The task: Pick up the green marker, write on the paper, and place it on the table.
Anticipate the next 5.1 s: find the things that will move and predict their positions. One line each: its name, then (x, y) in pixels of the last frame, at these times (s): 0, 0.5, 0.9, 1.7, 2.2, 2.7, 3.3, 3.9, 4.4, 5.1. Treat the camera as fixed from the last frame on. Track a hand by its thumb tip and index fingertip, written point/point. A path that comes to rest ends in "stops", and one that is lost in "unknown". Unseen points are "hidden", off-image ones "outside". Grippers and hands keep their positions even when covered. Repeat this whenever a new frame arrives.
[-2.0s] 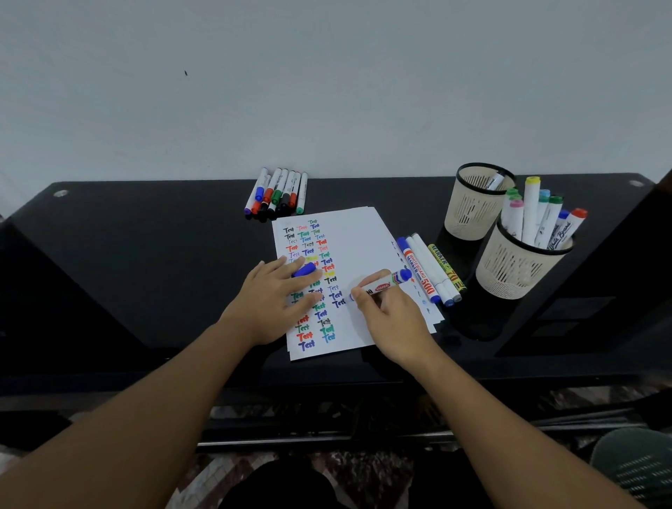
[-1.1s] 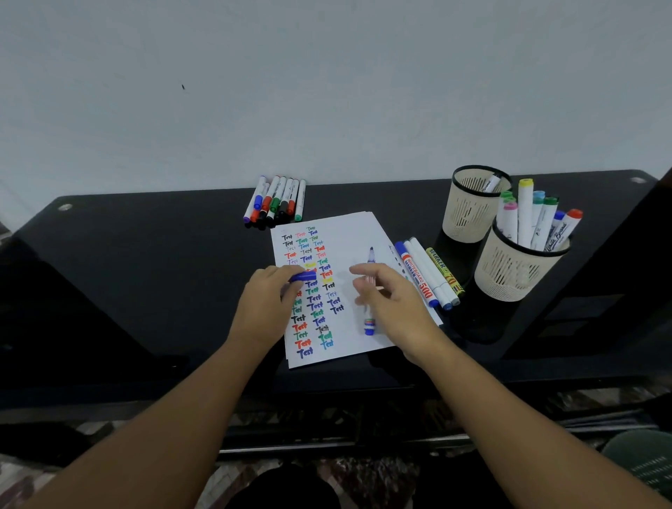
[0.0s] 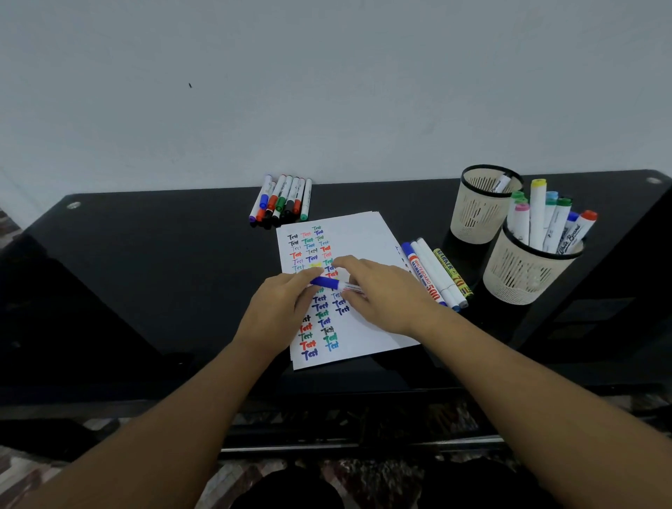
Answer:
blue whiteboard marker: (352, 288) (370, 271) (370, 273) (395, 254) hidden hidden hidden hidden (425, 278) (425, 278)
green marker with white barrel: (307, 199) (307, 199) (307, 199) (307, 199) (307, 199) (307, 199) (307, 199) (308, 203) (324, 245) (331, 290)
blue marker cap: (326, 282) (359, 258) (361, 262) (389, 247) hidden hidden hidden hidden (409, 255) (409, 255)
white marker cap with green tip: hidden hidden hidden hidden hidden hidden hidden hidden (321, 241) (318, 291)
left hand: (312, 286)/(316, 266) (328, 291)/(311, 266) (328, 291)/(312, 266) (330, 293)/(312, 267) (330, 294)/(311, 268) (328, 293)/(309, 265) (317, 284)/(296, 248) (316, 282)/(296, 247) (315, 280)/(295, 248) (314, 300)/(314, 275)
right hand: (339, 286)/(332, 257) (359, 269)/(350, 240) (361, 274)/(350, 243) (394, 268)/(380, 232) (409, 263)/(408, 251) (398, 261)/(398, 246) (330, 221)/(305, 204) (325, 209)/(314, 200) (326, 249)/(325, 235) (329, 289)/(330, 282)

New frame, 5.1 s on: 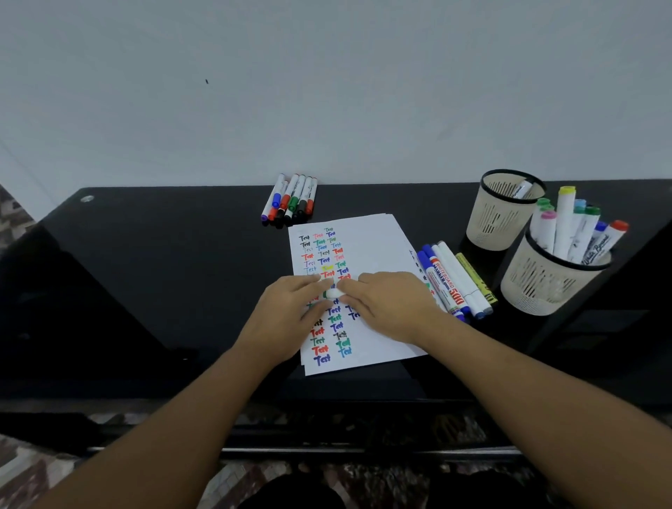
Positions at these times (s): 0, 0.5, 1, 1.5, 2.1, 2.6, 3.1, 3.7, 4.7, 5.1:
green marker with white barrel: (344, 294) (363, 268) (372, 294) (407, 312) (402, 305) (402, 306) (403, 307) (405, 306) (405, 306) (415, 313)
left hand: (326, 303)/(327, 277) (318, 296)/(314, 283) (337, 310)/(344, 292) (337, 309)/(343, 287) (336, 306)/(342, 287) (336, 307)/(342, 286) (336, 307)/(343, 286) (336, 308)/(343, 287) (336, 306)/(343, 286) (324, 297)/(317, 263)
right hand: (342, 293)/(343, 285) (365, 275)/(350, 243) (376, 286)/(375, 279) (368, 311)/(369, 304) (367, 309)/(364, 307) (368, 310)/(367, 309) (372, 309)/(369, 308) (373, 308)/(371, 305) (375, 307)/(372, 306) (383, 299)/(375, 293)

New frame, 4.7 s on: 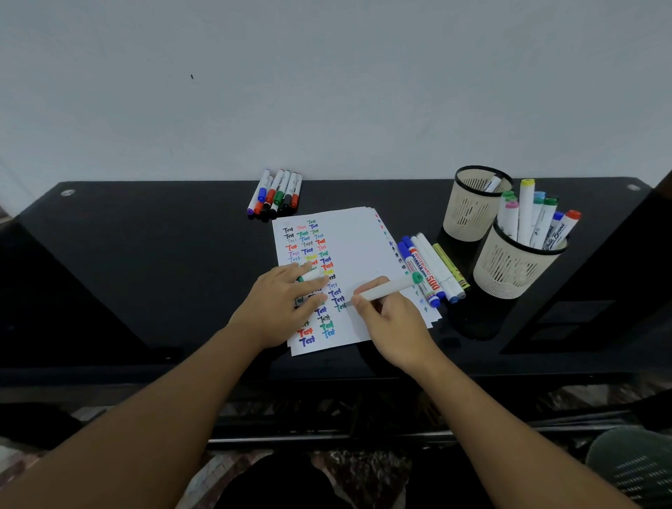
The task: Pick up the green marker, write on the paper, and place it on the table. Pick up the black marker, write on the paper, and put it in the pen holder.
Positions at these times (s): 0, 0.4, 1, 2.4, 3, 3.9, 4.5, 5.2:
green marker with white barrel: (384, 290) (393, 295) (361, 270) (344, 279) (356, 262) (394, 248) (404, 260) (404, 260)
white marker cap with green tip: (312, 275) (310, 275) (308, 274) (316, 276) (345, 249) (390, 246) hidden hidden
left hand: (321, 293)/(327, 275) (309, 285)/(302, 253) (301, 280)/(302, 267) (306, 285)/(312, 267) (321, 288)/(302, 255) (321, 291)/(305, 263) (321, 280)/(295, 237) (315, 276)/(296, 240)
right hand: (357, 292)/(354, 292) (364, 283)/(357, 278) (350, 262)/(348, 233) (332, 282)/(325, 248) (346, 261)/(333, 231) (396, 261)/(387, 246) (382, 248)/(376, 230) (291, 202)/(276, 192)

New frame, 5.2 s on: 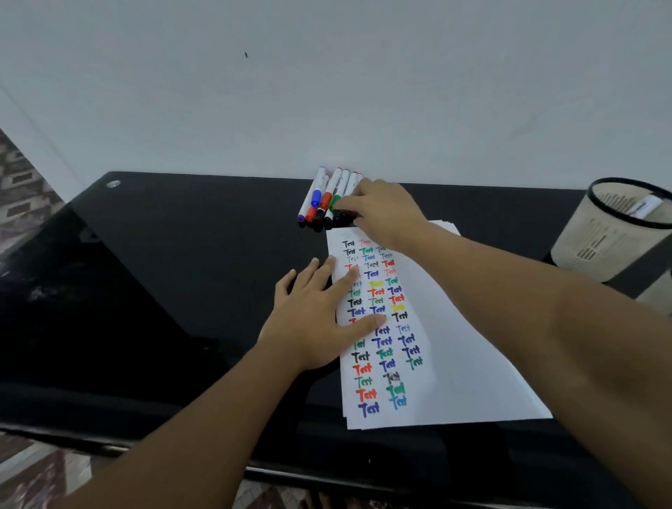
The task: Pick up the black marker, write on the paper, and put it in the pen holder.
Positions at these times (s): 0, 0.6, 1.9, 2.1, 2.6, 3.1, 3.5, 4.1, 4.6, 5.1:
black whiteboard marker: (351, 189) (342, 207) (390, 297) (388, 296) (387, 297) (384, 302) (387, 299) (437, 334) (480, 363) (479, 370)
black marker cap: (343, 216) (340, 215) (380, 299) (381, 298) (379, 299) (373, 305) (369, 303) (370, 301) (374, 306) (374, 306)
left hand: (381, 316)/(356, 262) (380, 315)/(355, 263) (372, 313)/(359, 266) (366, 309)/(364, 272) (365, 309)/(364, 274) (365, 309)/(364, 286) (357, 309)/(358, 291) (401, 350)/(402, 283) (402, 360)/(391, 297) (394, 345)/(391, 297)
right hand: (350, 211)/(334, 197) (366, 210)/(346, 184) (385, 297)/(387, 290) (383, 295)/(387, 287) (383, 297)/(385, 289) (378, 303)/(379, 295) (378, 302)/(375, 279) (439, 336)/(436, 310) (443, 367)/(440, 381) (445, 367)/(444, 386)

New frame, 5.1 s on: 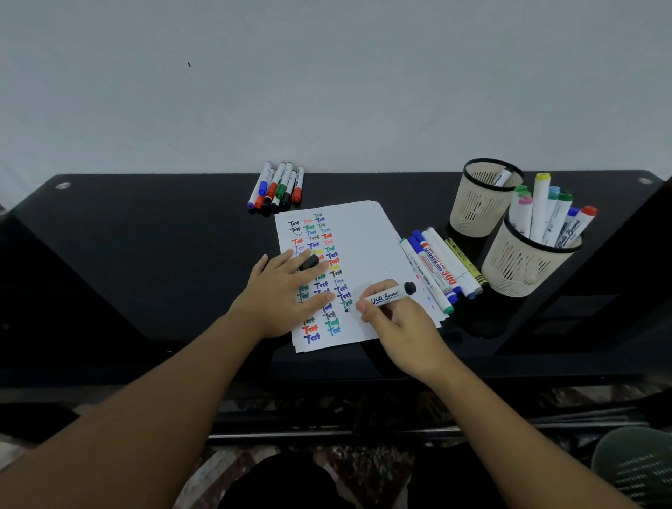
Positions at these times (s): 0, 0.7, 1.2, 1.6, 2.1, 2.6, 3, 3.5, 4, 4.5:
black whiteboard marker: (385, 297) (384, 298) (388, 296) (392, 294) (392, 293) (390, 294) (398, 293) (386, 286) (369, 274) (359, 273)
black marker cap: (310, 262) (309, 263) (308, 262) (309, 262) (308, 263) (309, 262) (309, 264) (311, 265) (320, 265) (328, 272)
left hand: (329, 293)/(327, 260) (329, 293)/(325, 260) (329, 293)/(325, 260) (329, 293)/(325, 260) (330, 293)/(325, 260) (330, 293)/(326, 261) (321, 272)/(301, 234) (309, 269)/(311, 255) (313, 269)/(315, 254) (321, 278)/(326, 261)
right hand: (362, 299)/(362, 311) (363, 300)/(364, 317) (366, 297)/(367, 312) (368, 296)/(367, 309) (370, 295)/(369, 308) (368, 295)/(370, 309) (378, 286)/(371, 278) (387, 299)/(371, 257) (365, 276)/(361, 266) (356, 273)/(349, 261)

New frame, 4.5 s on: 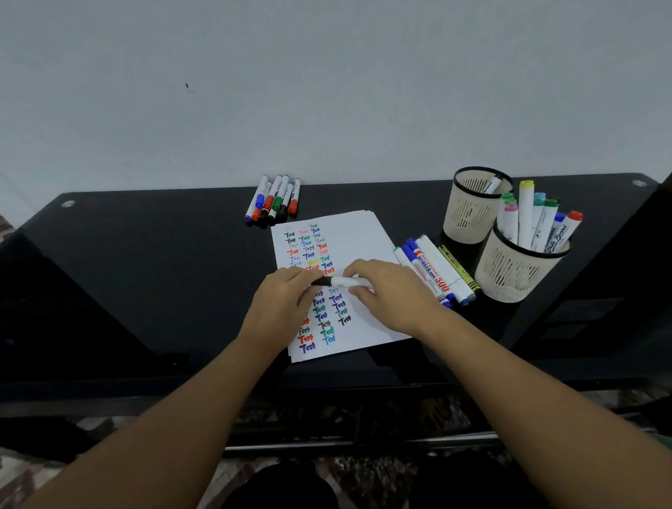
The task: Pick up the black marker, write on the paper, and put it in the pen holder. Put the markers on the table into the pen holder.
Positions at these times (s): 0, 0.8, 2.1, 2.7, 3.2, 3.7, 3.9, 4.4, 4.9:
green marker with white barrel: (407, 263) (407, 263) (407, 263) (407, 263) (425, 280) (409, 217) (430, 180) (477, 133) (499, 105)
black whiteboard marker: (352, 282) (361, 266) (477, 146) (482, 166) (486, 182) stops
white marker cap with green tip: (401, 255) (401, 255) (401, 255) (401, 255) (401, 257) (386, 204) (417, 205) (459, 188) (470, 163)
black marker cap: (322, 281) (349, 255) hidden hidden hidden hidden hidden hidden hidden
left hand: (315, 288)/(320, 271) (319, 285)/(311, 260) (324, 284)/(314, 264) stops
right hand: (349, 282)/(343, 271) (362, 266)/(342, 230) (472, 157)/(484, 153) (412, 175)/(419, 176) (409, 279)/(429, 275) (408, 226)/(410, 221) (426, 178)/(406, 180) (458, 139)/(472, 157) (478, 117)/(488, 131)

